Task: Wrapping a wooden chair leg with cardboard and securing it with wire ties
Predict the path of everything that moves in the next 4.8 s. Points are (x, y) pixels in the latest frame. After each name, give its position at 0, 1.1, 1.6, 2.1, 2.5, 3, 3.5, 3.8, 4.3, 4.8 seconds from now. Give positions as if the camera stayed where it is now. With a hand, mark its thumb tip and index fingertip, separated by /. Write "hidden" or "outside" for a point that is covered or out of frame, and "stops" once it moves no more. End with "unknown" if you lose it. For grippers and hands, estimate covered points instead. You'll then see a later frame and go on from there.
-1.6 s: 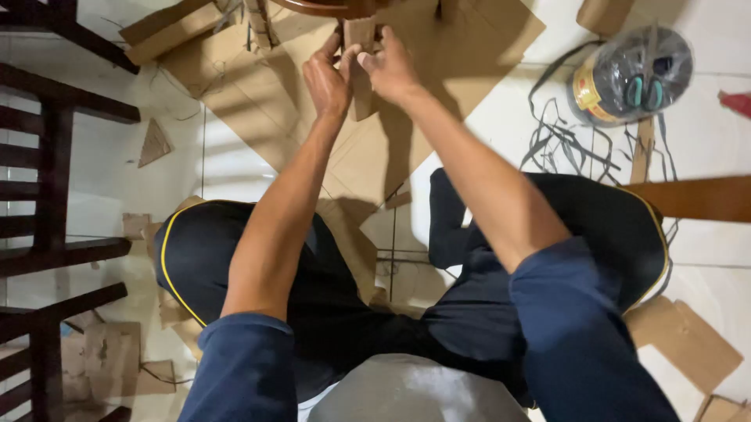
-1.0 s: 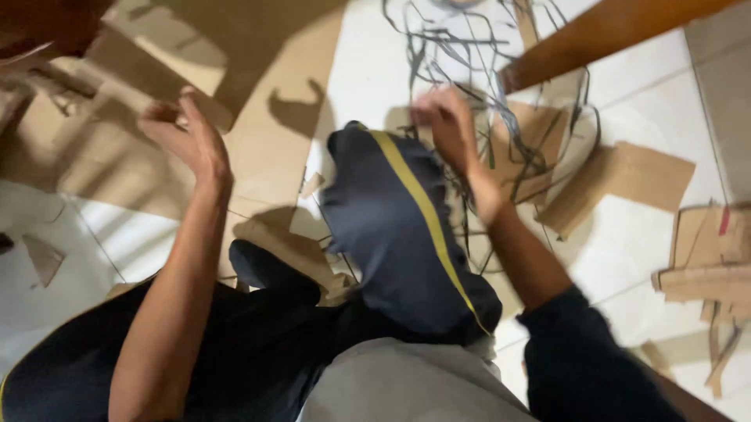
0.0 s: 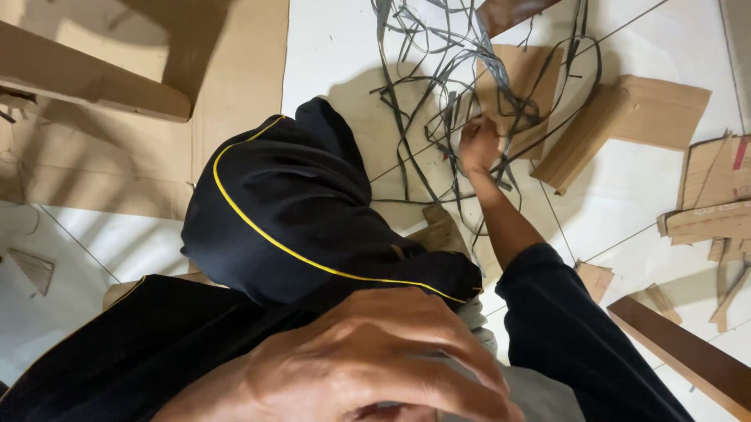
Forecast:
folded cardboard sleeve: (88, 77) (88, 77) (88, 77) (88, 77) (88, 77) (88, 77) (106, 124) (126, 131) (127, 110) (127, 116)
black plastic tie strip: (473, 127) outside hidden hidden hidden outside (254, 75) (233, 90) (192, 118) (144, 152)
right hand: (469, 125)/(470, 124) (205, 141)/(229, 129) outside outside outside (21, 254)/(41, 274) (294, 70)/(292, 58) (220, 79)/(193, 47) (139, 114)/(148, 80) (105, 116)/(117, 110)

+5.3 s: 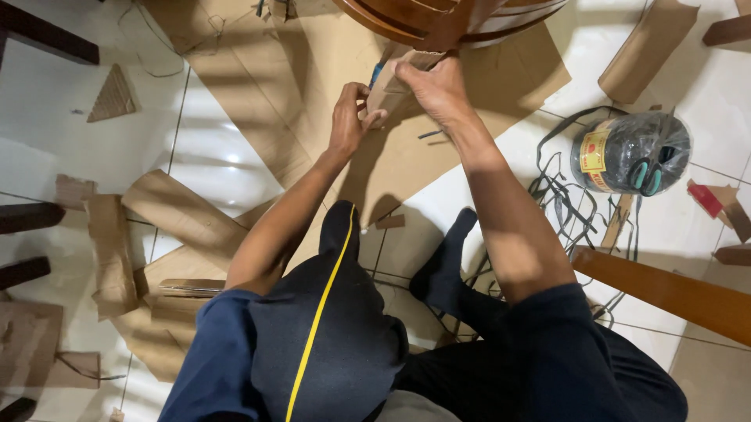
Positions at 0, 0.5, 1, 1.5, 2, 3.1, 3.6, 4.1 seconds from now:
folded cardboard sleeve: (390, 88) (386, 93) (392, 96) (390, 94) (423, 77) (421, 69) (420, 62) (420, 62)
black plastic tie strip: (431, 134) (431, 134) (431, 134) (431, 134) (431, 134) (451, 72) (392, 37) (398, 36)
left hand: (387, 111)/(368, 93) (380, 116)/(365, 96) (401, 118)/(373, 103) (396, 123)/(372, 97) (407, 75)/(402, 62) (417, 71)/(410, 59) (383, 42)/(390, 41) (394, 39)/(394, 33)
right hand: (398, 69)/(396, 69) (398, 75)/(398, 74) (389, 72)/(399, 82) (399, 78)/(398, 78) (407, 65)/(405, 80) (453, 33)/(452, 22) (483, 61)/(482, 50) (449, 40)/(448, 30)

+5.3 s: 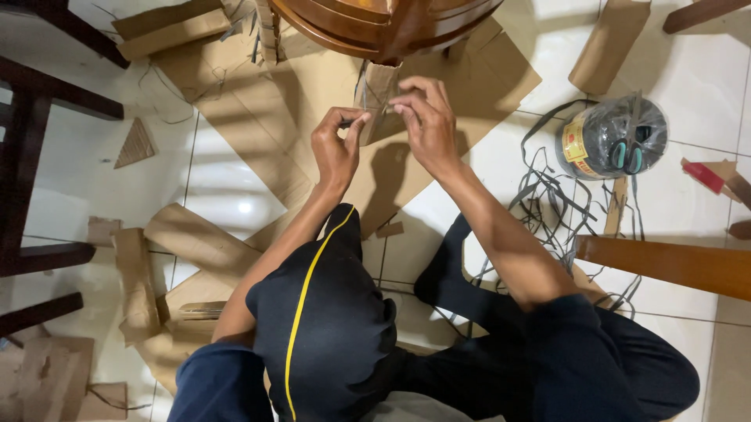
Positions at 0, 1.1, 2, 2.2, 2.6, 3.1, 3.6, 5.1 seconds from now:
left hand: (370, 114)/(364, 119) (380, 85)/(367, 94) (348, 92)/(364, 97) (343, 91)/(358, 101) (338, 84)/(349, 91) (338, 77)/(352, 93) (371, 92)/(370, 99) (379, 91)/(384, 96)
right hand: (398, 102)/(393, 103) (389, 109)/(382, 108) (413, 93)/(404, 91) (428, 84)/(413, 92) (418, 95)/(412, 81) (395, 94)/(400, 93) (399, 93)/(400, 95) (391, 96)/(384, 97)

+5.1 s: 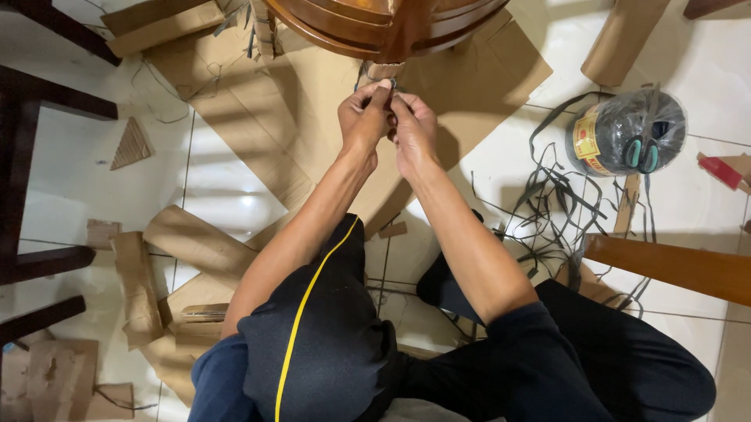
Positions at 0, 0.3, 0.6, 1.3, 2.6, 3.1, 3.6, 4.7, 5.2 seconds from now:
black plastic tie strip: (392, 89) (393, 89) (395, 85) (393, 79) (416, 60) stops
black plastic tie strip: hidden hidden hidden hidden hidden hidden hidden (666, 287) (588, 309)
left hand: (383, 84)/(388, 89) (387, 85)/(391, 91) (386, 87)/(386, 93) (387, 86)/(382, 85) (385, 139)/(382, 152) unknown
right hand: (395, 90)/(387, 91) (393, 85)/(387, 88) (395, 84)/(389, 89) (397, 85)/(389, 88) (471, 206)/(467, 205) (696, 290)/(699, 280) (557, 279)/(554, 273) (677, 299)/(679, 306) (594, 332)/(611, 315)

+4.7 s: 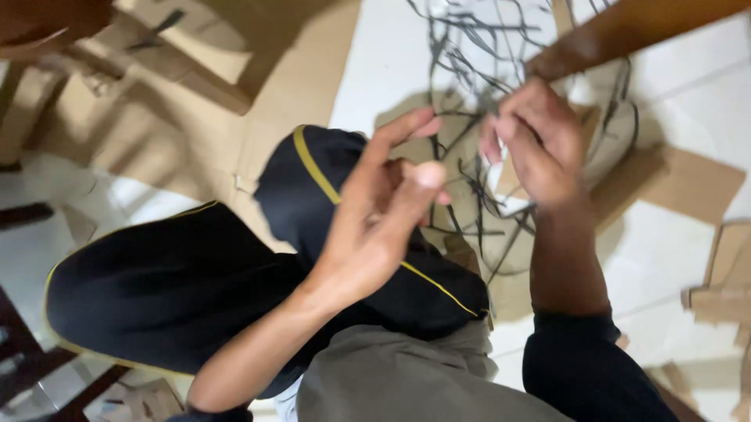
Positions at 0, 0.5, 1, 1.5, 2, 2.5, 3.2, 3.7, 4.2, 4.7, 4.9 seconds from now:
folded cardboard sleeve: (188, 68) (188, 68) (188, 68) (179, 68) (184, 67) (188, 85) (145, 74) stops
black plastic tie strip: (483, 115) (260, 223) (255, 96) (256, 37) (194, 97) (177, 76) (156, 104) (169, 98) (163, 93) (176, 92) (181, 91)
left hand: (434, 180)/(427, 113) (136, 205)/(185, 170) (181, 77)/(190, 58) (191, 72)/(169, 69) (201, 95)/(183, 79) (179, 79)/(177, 61) (151, 97)/(156, 94) (171, 99)/(171, 101) (175, 97)/(175, 102) (140, 85)/(146, 83) (171, 91)/(168, 89)
right hand: (502, 121)/(508, 127) (311, 233)/(296, 213) (276, 100)/(265, 96) (268, 40)/(261, 33) (192, 87)/(196, 73) (193, 90)/(194, 81) (207, 82)/(199, 79) (173, 76)/(173, 78) (182, 79)/(171, 80) (197, 87)/(189, 95) (192, 91)/(187, 91)

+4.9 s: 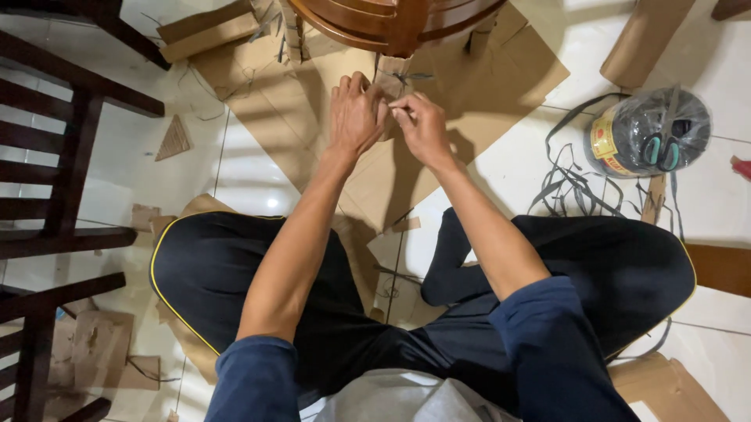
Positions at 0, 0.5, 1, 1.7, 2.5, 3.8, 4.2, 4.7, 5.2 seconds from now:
left hand: (384, 102)/(379, 98) (395, 106)/(399, 113) (368, 101)/(371, 102) (366, 94)/(368, 97) (366, 93)/(370, 95) (388, 108)/(390, 111) (390, 102)/(394, 109) (392, 109)/(394, 108) (394, 107)/(399, 114)
right hand: (395, 111)/(392, 109) (404, 113)/(403, 110) (428, 91)/(433, 93) (407, 112)/(420, 94) (405, 110)/(400, 102) (397, 106)/(394, 100) (399, 108)/(396, 101) (401, 109)/(402, 105) (401, 107)/(404, 103)

